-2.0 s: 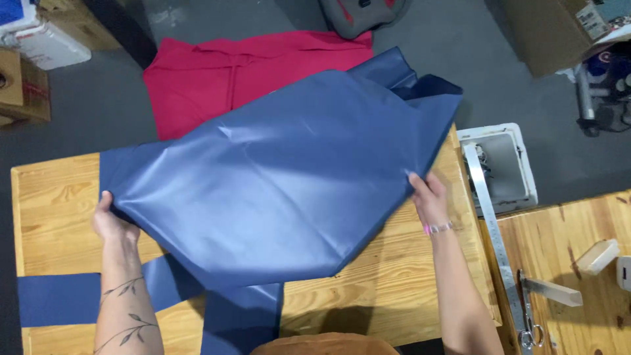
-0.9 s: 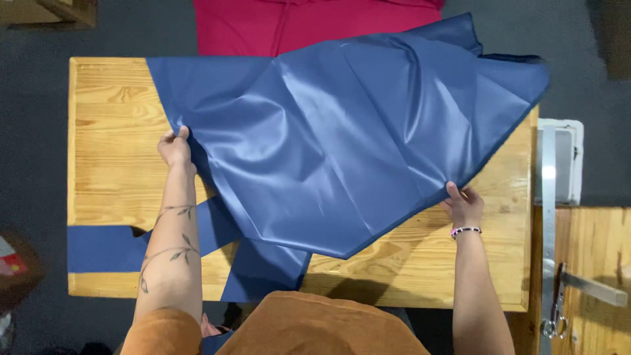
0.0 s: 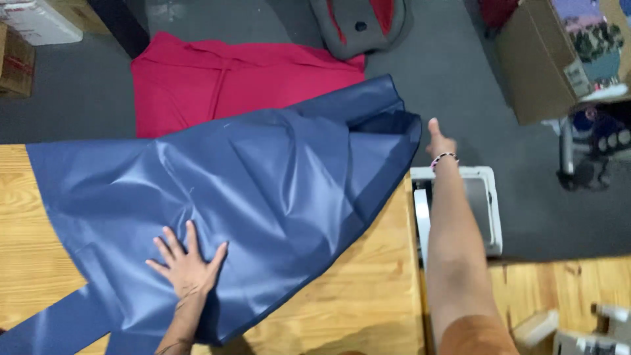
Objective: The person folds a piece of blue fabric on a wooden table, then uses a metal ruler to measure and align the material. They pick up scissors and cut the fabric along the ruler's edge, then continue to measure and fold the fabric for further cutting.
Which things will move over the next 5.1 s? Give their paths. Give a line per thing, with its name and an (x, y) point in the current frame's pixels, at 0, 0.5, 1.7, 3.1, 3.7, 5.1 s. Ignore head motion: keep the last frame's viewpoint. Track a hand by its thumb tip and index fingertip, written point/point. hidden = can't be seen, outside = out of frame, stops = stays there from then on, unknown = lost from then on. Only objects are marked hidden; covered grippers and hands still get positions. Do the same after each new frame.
large blue fabric sheet: (232, 212) (254, 206) (284, 225) (244, 223) (187, 276) (246, 232)
left hand: (225, 246)/(188, 222) (229, 244)/(198, 216) (255, 261)/(231, 228) outside outside outside/(167, 335)
right hand: (429, 121)/(427, 146) (456, 173)/(446, 175) (485, 224)/(496, 241) (275, 286)/(279, 258) (265, 297)/(281, 261) (304, 284)/(303, 267)

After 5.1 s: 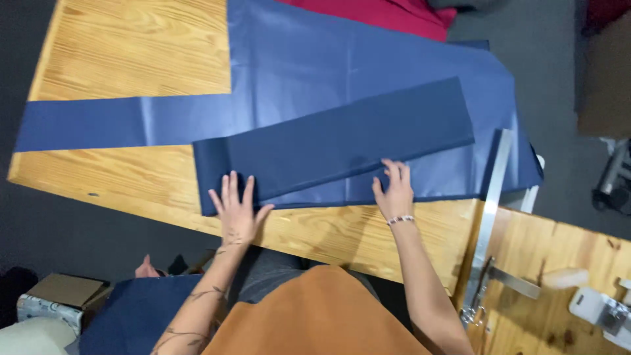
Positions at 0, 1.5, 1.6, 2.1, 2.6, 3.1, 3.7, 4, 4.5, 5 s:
large blue fabric sheet: (345, 113) (343, 127) (342, 127) (338, 127) (327, 123) (329, 120) (337, 119) (342, 118) (344, 117) (339, 116)
left hand: (271, 208)/(254, 179) (269, 216)/(253, 179) (262, 213)/(241, 179) (247, 192)/(201, 155) (155, 187)/(138, 162) (213, 186)/(194, 159) (217, 184)/(197, 158) (226, 176)/(209, 140) (251, 191)/(244, 171) (250, 189)/(242, 172)
right hand: (375, 181)/(382, 164) (402, 195)/(427, 178) (395, 196)/(419, 178) (352, 201)/(380, 179) (290, 220)/(300, 189) (333, 198)/(340, 180) (406, 188)/(424, 178) (415, 189)/(424, 182) (415, 189)/(423, 184) (446, 325)/(469, 334)

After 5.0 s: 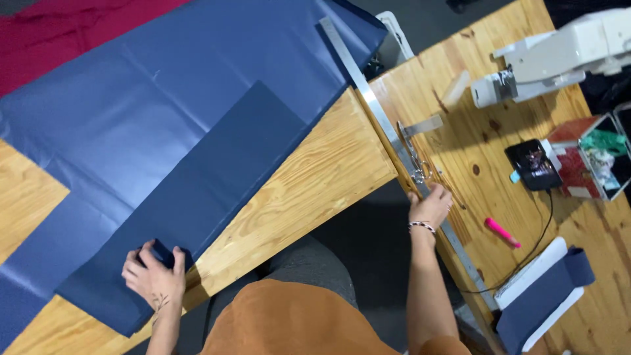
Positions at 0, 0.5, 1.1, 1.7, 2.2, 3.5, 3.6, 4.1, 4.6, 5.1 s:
long metal ruler: (411, 168) (413, 183) (386, 171) (342, 143) (210, 162) (234, 134) (236, 131) (218, 144) (217, 147) (212, 151)
left hand: (173, 249)/(151, 243) (161, 243)/(149, 246) (161, 244)/(149, 248) (163, 245)/(135, 236) (165, 251)/(146, 243) (146, 261)/(93, 281) (146, 261)/(94, 279) (142, 272)/(83, 297) (132, 286)/(72, 308) (126, 286)/(68, 309)
right hand: (410, 193)/(428, 185) (418, 212)/(436, 199) (423, 214)/(429, 209) (350, 159)/(353, 159) (213, 171)/(216, 152) (285, 124)/(285, 106) (281, 122)/(283, 103) (262, 137)/(265, 118) (269, 146)/(260, 121) (269, 146)/(272, 111)

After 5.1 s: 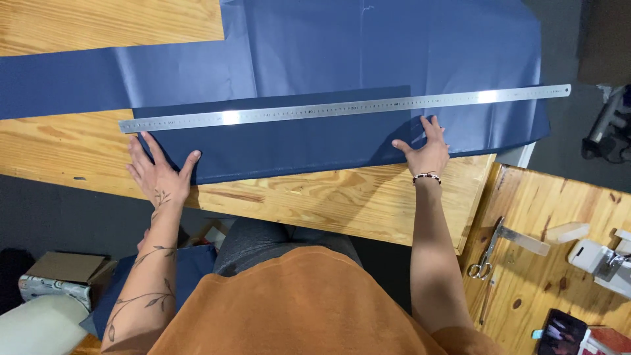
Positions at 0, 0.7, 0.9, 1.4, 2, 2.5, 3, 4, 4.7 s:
long metal ruler: (350, 107) (349, 106) (351, 108) (356, 106) (357, 105) (364, 101) stops
left hand: (198, 152)/(144, 131) (210, 132)/(164, 122) (209, 132)/(171, 116) (204, 130)/(160, 118) (204, 129)/(157, 119) (208, 130)/(162, 119) (207, 125)/(161, 115) (209, 122)/(167, 113) (202, 124)/(157, 117)
right hand: (391, 142)/(420, 117) (395, 143)/(421, 119) (396, 143)/(421, 120) (388, 128)/(413, 104) (388, 127)/(410, 103) (389, 127)/(419, 104) (394, 130)/(415, 110) (409, 124)/(433, 119) (410, 123)/(427, 120)

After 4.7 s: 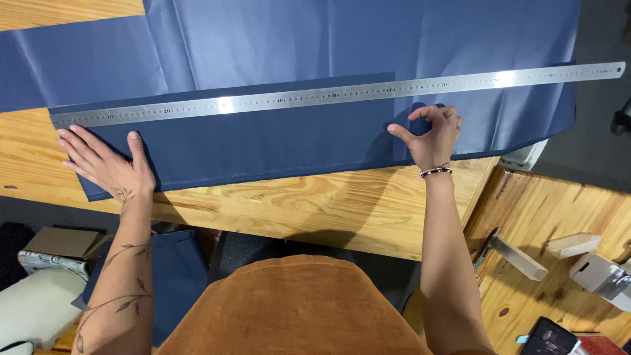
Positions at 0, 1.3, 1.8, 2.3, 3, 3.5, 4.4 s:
left hand: (131, 132)/(72, 127) (138, 137)/(77, 129) (138, 142)/(73, 135) (139, 143)/(72, 138) (137, 146)/(73, 140) (135, 144)/(69, 137) (133, 129)/(82, 114)
right hand: (389, 126)/(411, 122) (392, 127)/(412, 118) (399, 127)/(421, 120) (394, 129)/(421, 120) (387, 141)/(411, 134) (402, 143)/(416, 138) (107, 83)/(72, 17)

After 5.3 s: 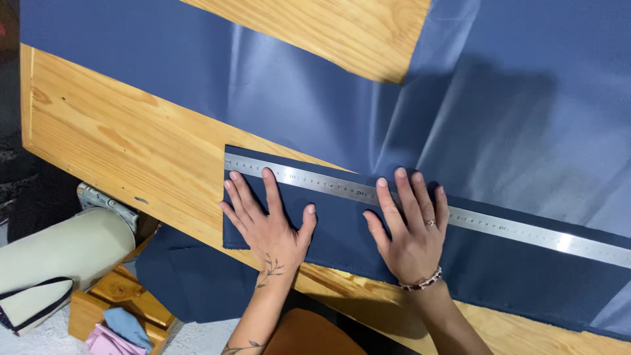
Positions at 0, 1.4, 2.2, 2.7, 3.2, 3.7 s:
left hand: (313, 203)/(268, 170) (314, 200)/(268, 169) (321, 205)/(252, 173) (331, 209)/(271, 171) (333, 214)/(270, 174) (329, 211)/(275, 182)
right hand: (367, 210)/(376, 183) (373, 208)/(372, 185) (368, 212)/(374, 183) (388, 225)/(403, 198) (483, 270)/(532, 240) (539, 277)/(613, 258)

